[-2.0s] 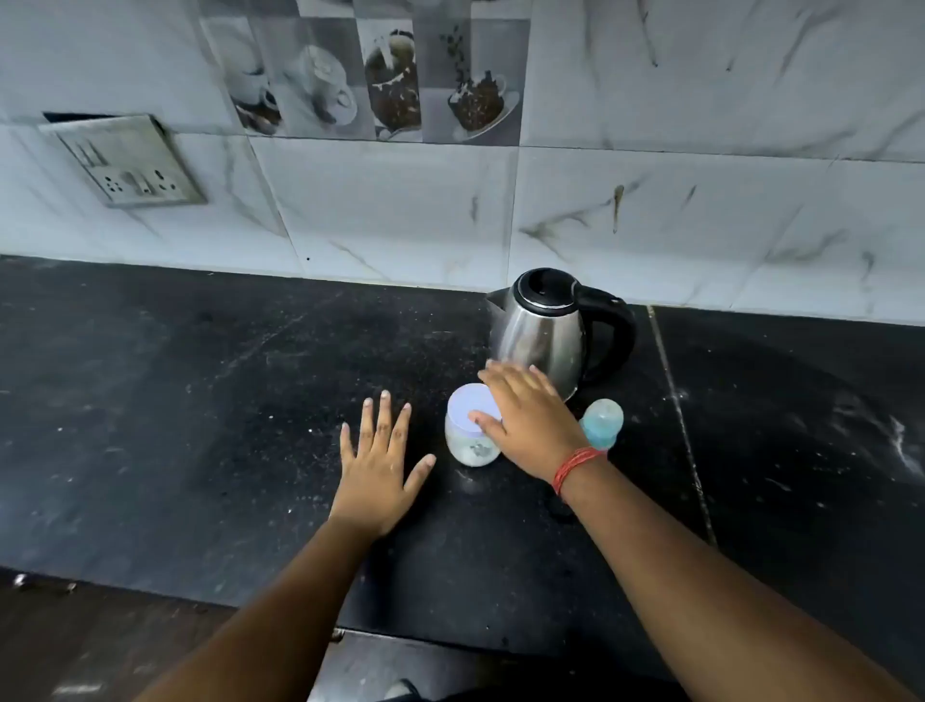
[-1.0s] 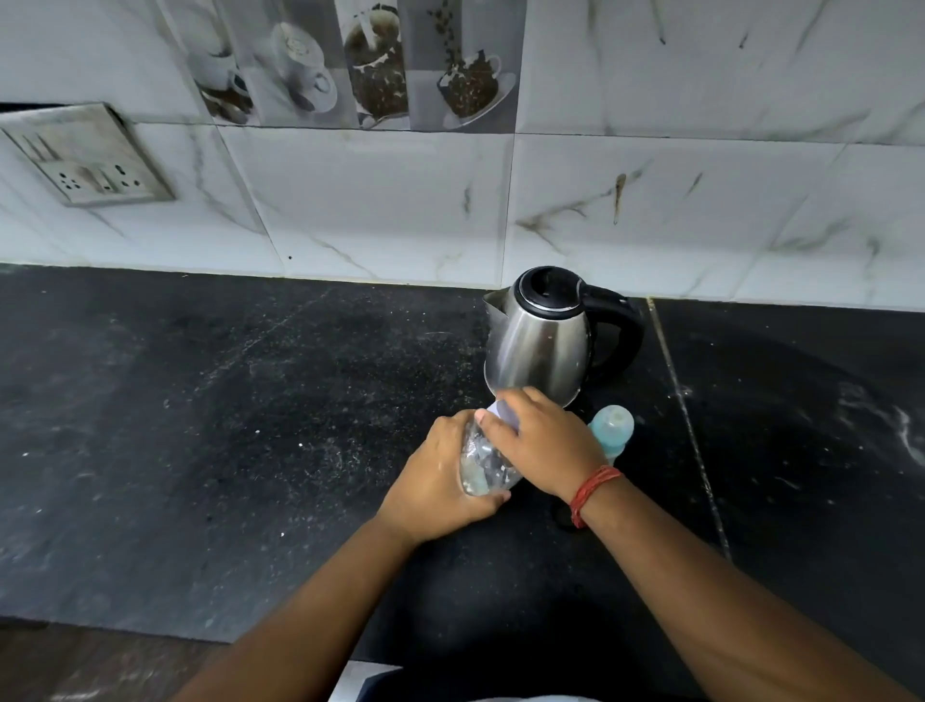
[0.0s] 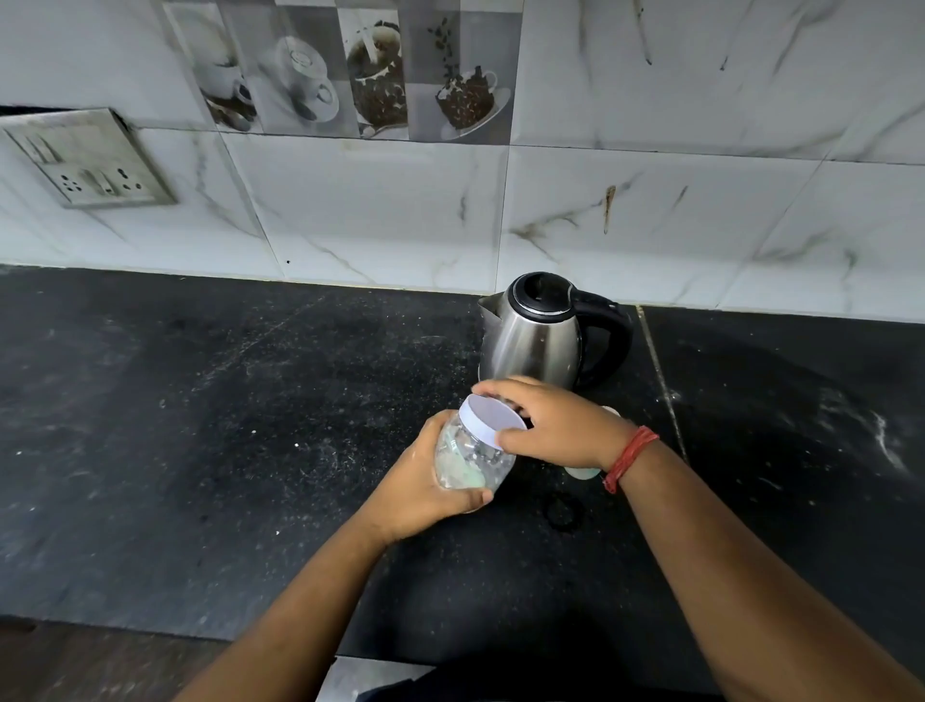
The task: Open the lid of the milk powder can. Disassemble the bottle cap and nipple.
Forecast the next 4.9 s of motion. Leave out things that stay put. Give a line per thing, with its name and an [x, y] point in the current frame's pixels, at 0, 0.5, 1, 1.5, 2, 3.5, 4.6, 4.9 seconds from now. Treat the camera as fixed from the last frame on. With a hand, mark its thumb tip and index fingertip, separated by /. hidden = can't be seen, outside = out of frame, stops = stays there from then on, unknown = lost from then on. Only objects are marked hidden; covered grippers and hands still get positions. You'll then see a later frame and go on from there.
clear milk powder jar: [471, 456] [478, 449] [478, 445] [441, 417] [433, 442] [441, 440] stops
lavender jar lid: [493, 420] [501, 414] [503, 408] [514, 401] [492, 459] hidden [522, 467] [522, 467]
clear baby bottle: [582, 469] [582, 469] [582, 469] [582, 469] [582, 469] [536, 452] [506, 456] [516, 453]
clear dome bottle cap: [608, 418] [608, 418] [608, 418] [608, 418] [608, 418] [580, 410] [630, 444] [636, 465]
blue bottle ring with nipple: [598, 437] [598, 437] [598, 437] [598, 437] [598, 437] [550, 427] [500, 407] [510, 408]
left hand: [489, 495]/[468, 414] [501, 488]/[476, 405] [497, 484]/[473, 402] [467, 462]/[429, 390] [446, 484]/[424, 416] [556, 462]/[537, 408] [524, 440]/[509, 406] [534, 448]/[513, 409]
right hand: [494, 437]/[474, 389] [502, 440]/[478, 372] [507, 434]/[477, 369] [500, 420]/[518, 378] [491, 489]/[509, 457] [543, 398]/[559, 414] [626, 452]/[622, 417] [621, 472]/[638, 436]

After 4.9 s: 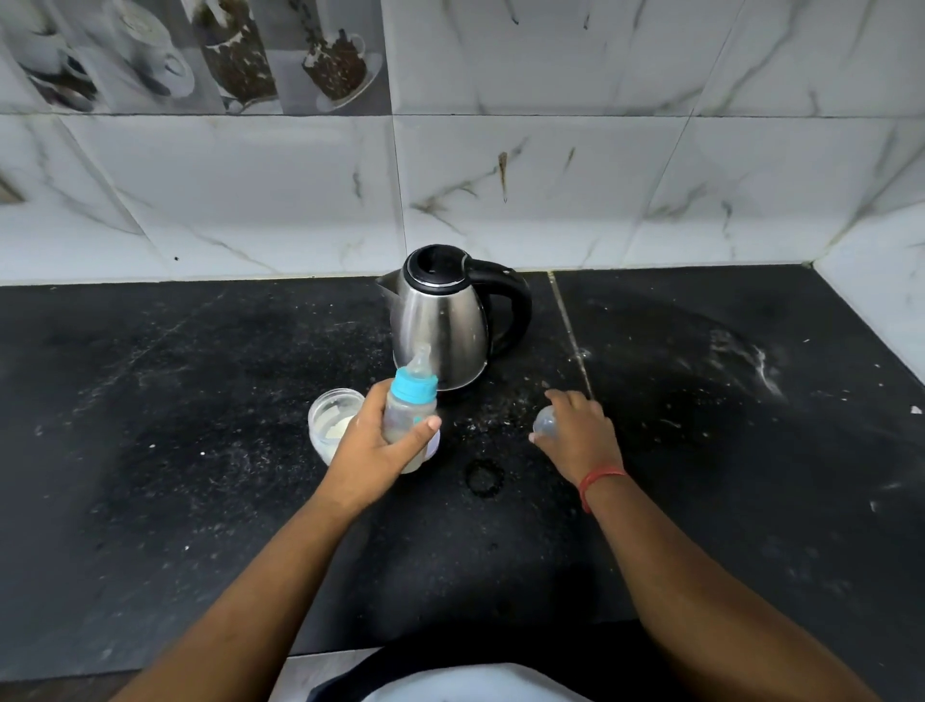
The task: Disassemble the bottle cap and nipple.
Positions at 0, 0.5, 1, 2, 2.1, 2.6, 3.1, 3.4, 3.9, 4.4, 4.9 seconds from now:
clear baby bottle: [408, 427] [436, 416] [443, 411] [436, 408] [435, 409] [431, 416] [431, 418] [430, 418] [432, 416] [437, 389] [468, 410]
blue bottle ring with nipple: [415, 384] [458, 378] [462, 353] [446, 343] [444, 346] [440, 357] [436, 360] [438, 362] [444, 350] [506, 368] [508, 422]
left hand: [435, 419]/[415, 384] [461, 412]/[439, 379] [468, 422]/[470, 403] [467, 407]/[470, 393] [465, 408]/[456, 390] [465, 417]/[457, 389] [457, 422]/[449, 392] [455, 428]/[447, 400] [462, 426]/[452, 393] [468, 405]/[437, 365] [480, 420]/[468, 399]
right hand: [537, 432]/[551, 395] [418, 380]/[423, 370] [424, 370]/[419, 364] [431, 350]/[422, 312] [434, 359]/[439, 308] [437, 370]/[445, 314] [450, 369]/[443, 313] [431, 374]/[438, 321] [442, 357]/[433, 332] [497, 389]/[505, 355] [515, 434]/[509, 405]

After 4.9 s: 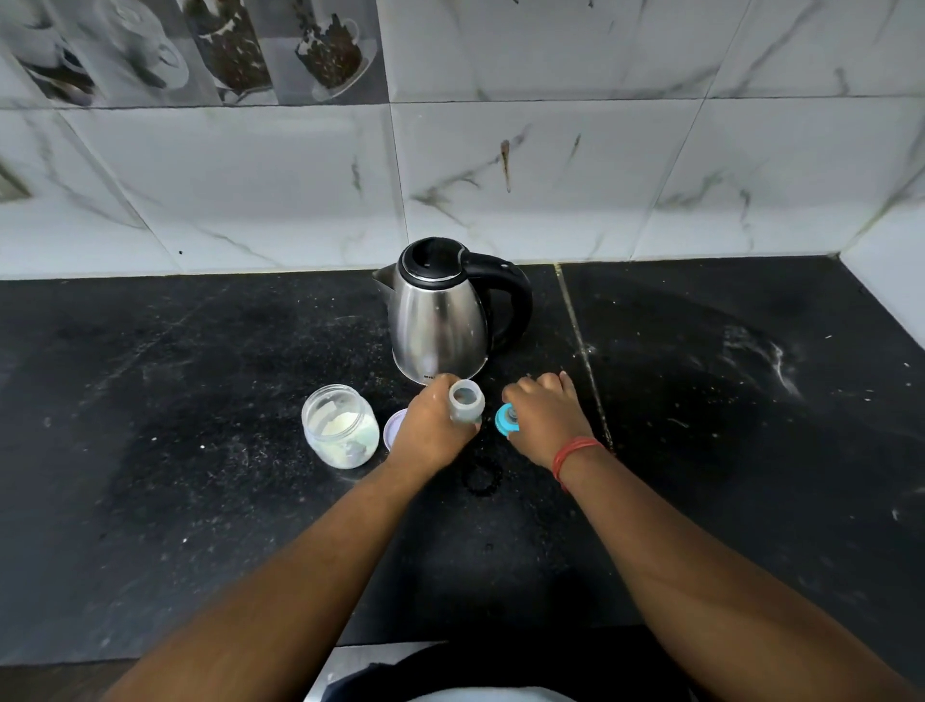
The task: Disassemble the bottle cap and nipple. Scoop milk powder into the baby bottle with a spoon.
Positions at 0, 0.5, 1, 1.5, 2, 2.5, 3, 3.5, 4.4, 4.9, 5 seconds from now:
clear milk powder jar: [340, 427] [340, 427] [340, 427] [336, 426] [349, 441] [365, 441] [367, 427] [383, 422] [388, 420] [368, 416] [363, 416]
clear baby bottle: [464, 408] [469, 413] [428, 426] stops
small mint green scoop: hidden hidden hidden hidden [352, 444] [366, 440] [382, 435] [393, 431] [393, 422] [382, 408] [380, 406]
left hand: [476, 418]/[464, 397] [478, 433]/[457, 391] [375, 405]/[336, 351] [356, 453]/[309, 396] [373, 473]/[338, 406] [389, 477]/[371, 408] [398, 459]/[363, 388] [415, 455]/[375, 382] [413, 449]/[373, 378] [392, 447]/[347, 380] [387, 446]/[342, 381]
right hand: [514, 433]/[508, 402] [510, 440]/[507, 400] [449, 381]/[450, 346] [374, 434]/[351, 399] [390, 446]/[362, 425] [386, 462]/[386, 461] [393, 443]/[361, 422] [421, 446]/[419, 430] [405, 408]/[395, 412] [418, 396]/[405, 399] [416, 395]/[405, 398]

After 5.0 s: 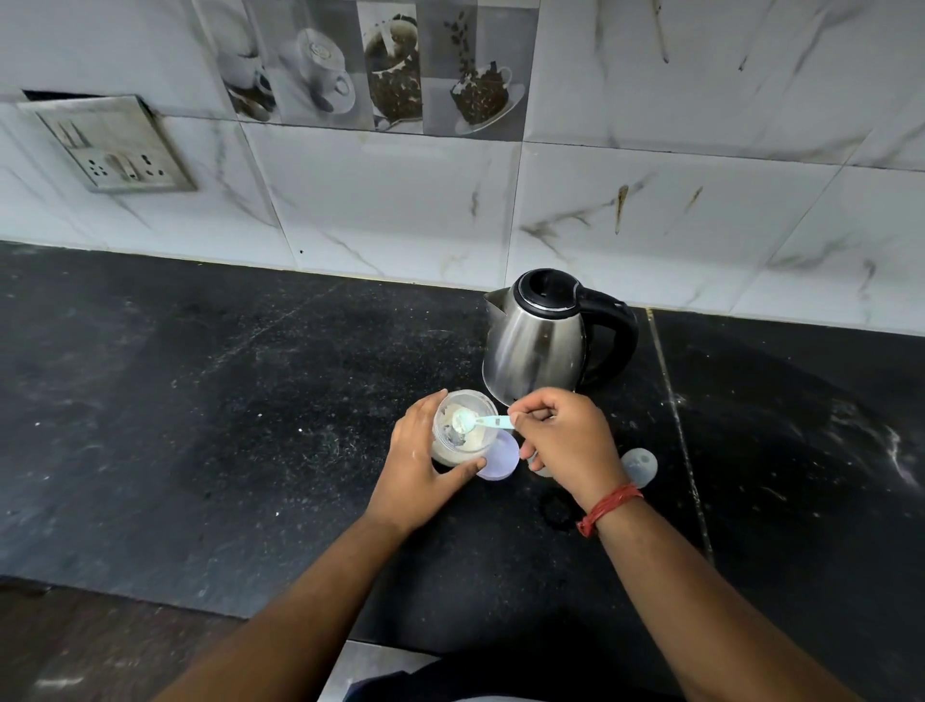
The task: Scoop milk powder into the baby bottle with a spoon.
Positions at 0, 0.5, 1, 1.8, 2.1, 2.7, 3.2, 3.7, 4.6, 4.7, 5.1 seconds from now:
clear milk powder jar: [464, 428] [422, 433] stops
clear baby bottle: [541, 463] [541, 463] [541, 463] [560, 442] [554, 426] [531, 399] [526, 394] [541, 415] [557, 448] stops
small mint green scoop: [481, 421] [485, 413] [523, 401] [614, 414] [604, 405] [558, 387] [545, 383] [590, 380] [601, 401] [577, 386] [450, 391]
left hand: [481, 461]/[447, 391] [442, 460]/[409, 406] [451, 412]/[414, 349] [561, 467]/[561, 426] [560, 450]/[550, 407] [543, 422]/[529, 375] [542, 416]/[528, 372] [556, 438]/[548, 397] [551, 452]/[527, 388] [528, 435]/[509, 375] [429, 442]/[384, 373]
right hand: [521, 417]/[512, 418] [522, 417]/[515, 416] [562, 413]/[555, 409] [654, 430]/[649, 421] [650, 417]/[643, 414] [592, 393]/[585, 390] [587, 402]/[570, 395] [639, 395]/[628, 390] [645, 419]/[643, 410] [620, 403]/[616, 395] [474, 385]/[463, 380]

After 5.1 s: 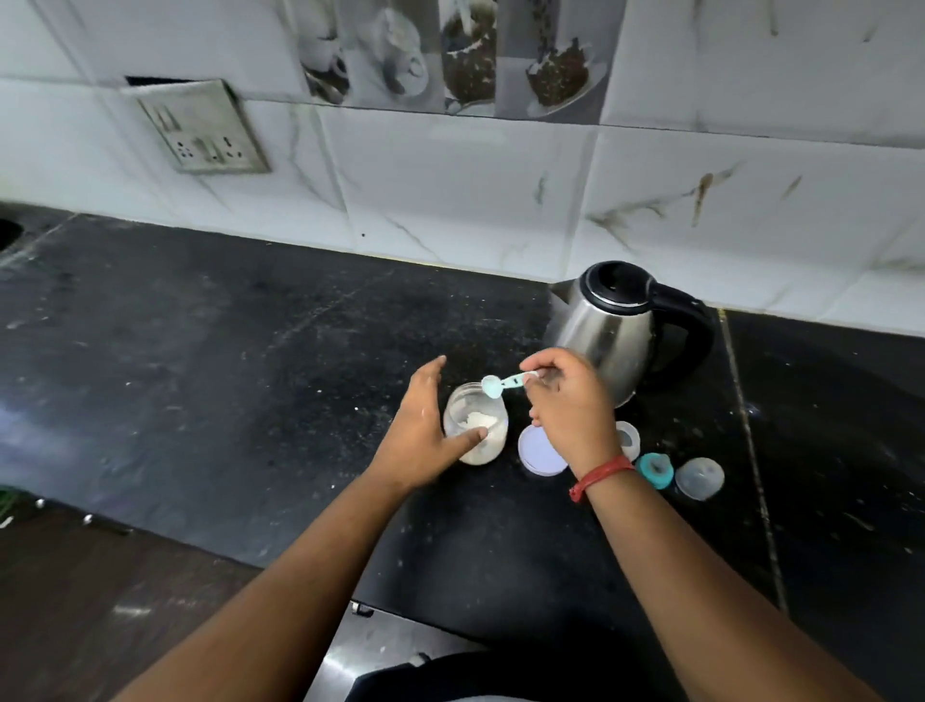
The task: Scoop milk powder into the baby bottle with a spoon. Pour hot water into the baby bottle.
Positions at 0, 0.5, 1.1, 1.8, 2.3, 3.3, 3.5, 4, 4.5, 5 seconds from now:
clear baby bottle: [624, 441] [624, 441] [624, 441] [614, 447] [572, 391] [520, 313] [534, 304] [539, 312] [541, 321] [550, 321]
small mint green scoop: [507, 382] [482, 417] stops
steel electric kettle with black handle: [606, 333] [606, 333] [606, 333] [604, 335] [608, 340] [702, 327] [714, 335] [758, 343] [770, 343] [804, 329]
left hand: [483, 432]/[442, 360] [470, 443]/[446, 370] [598, 449]/[592, 384] [627, 468]/[624, 437] [597, 410]/[587, 367] [546, 332]/[527, 281] [559, 325]/[538, 270] [564, 335]/[548, 277] [568, 347]/[552, 292] [581, 343]/[564, 288]
right hand: [534, 378]/[523, 372] [488, 396]/[477, 392] [728, 348]/[723, 324] [674, 347]/[675, 329] [658, 345]/[669, 322] [791, 295]/[818, 259] [810, 294]/[824, 263] [854, 248]/[847, 193] [876, 203]/[852, 177] [908, 148]/[864, 123]

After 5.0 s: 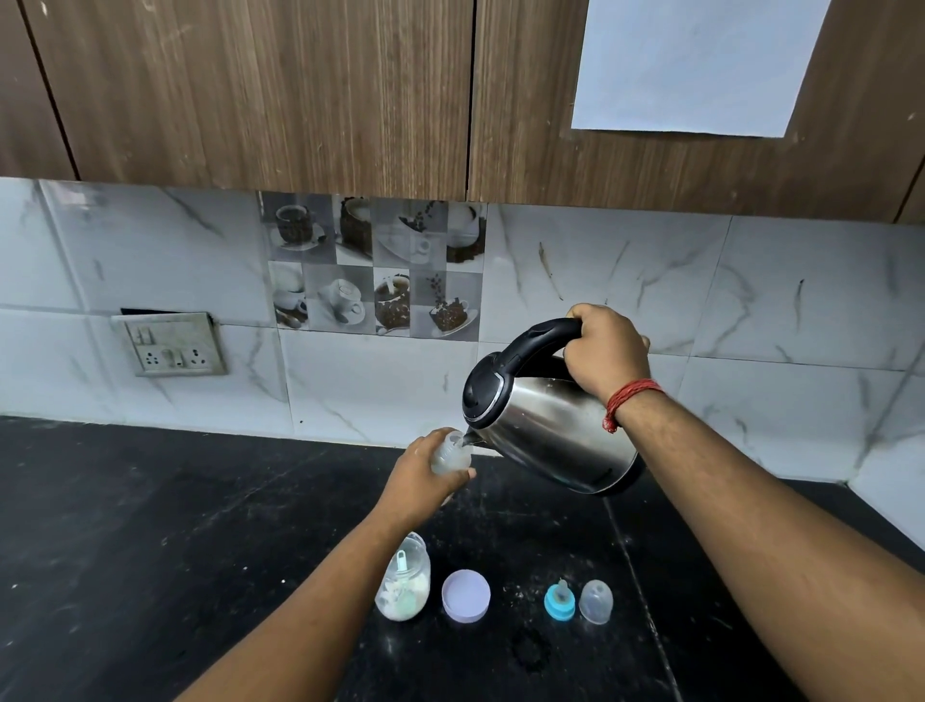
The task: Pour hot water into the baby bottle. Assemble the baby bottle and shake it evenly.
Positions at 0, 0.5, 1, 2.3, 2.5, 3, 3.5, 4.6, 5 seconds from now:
clear baby bottle: [451, 457] [454, 452] [456, 448] [450, 458] [452, 458] [470, 472] [484, 504] [472, 525] [471, 527]
blue bottle ring with nipple: [561, 602] [561, 602] [561, 602] [561, 602] [561, 602] [561, 602] [554, 599] [481, 494] [482, 497]
steel electric kettle with black handle: [551, 424] [545, 408] [543, 396] [504, 450] [508, 453] stops
left hand: [473, 471]/[459, 436] [474, 462]/[463, 430] [477, 457]/[466, 428] [465, 462]/[458, 437] [467, 461]/[461, 437] [483, 478]/[478, 450] [502, 511]/[495, 481] [495, 524]/[478, 501] [496, 530]/[480, 501]
right hand: [590, 352]/[570, 342] [581, 334]/[561, 328] [581, 334]/[558, 327] [542, 469]/[547, 451] [547, 479]/[550, 454] [586, 509]/[592, 493] [552, 600]/[552, 571] [481, 505]/[468, 459] [487, 511]/[467, 453]

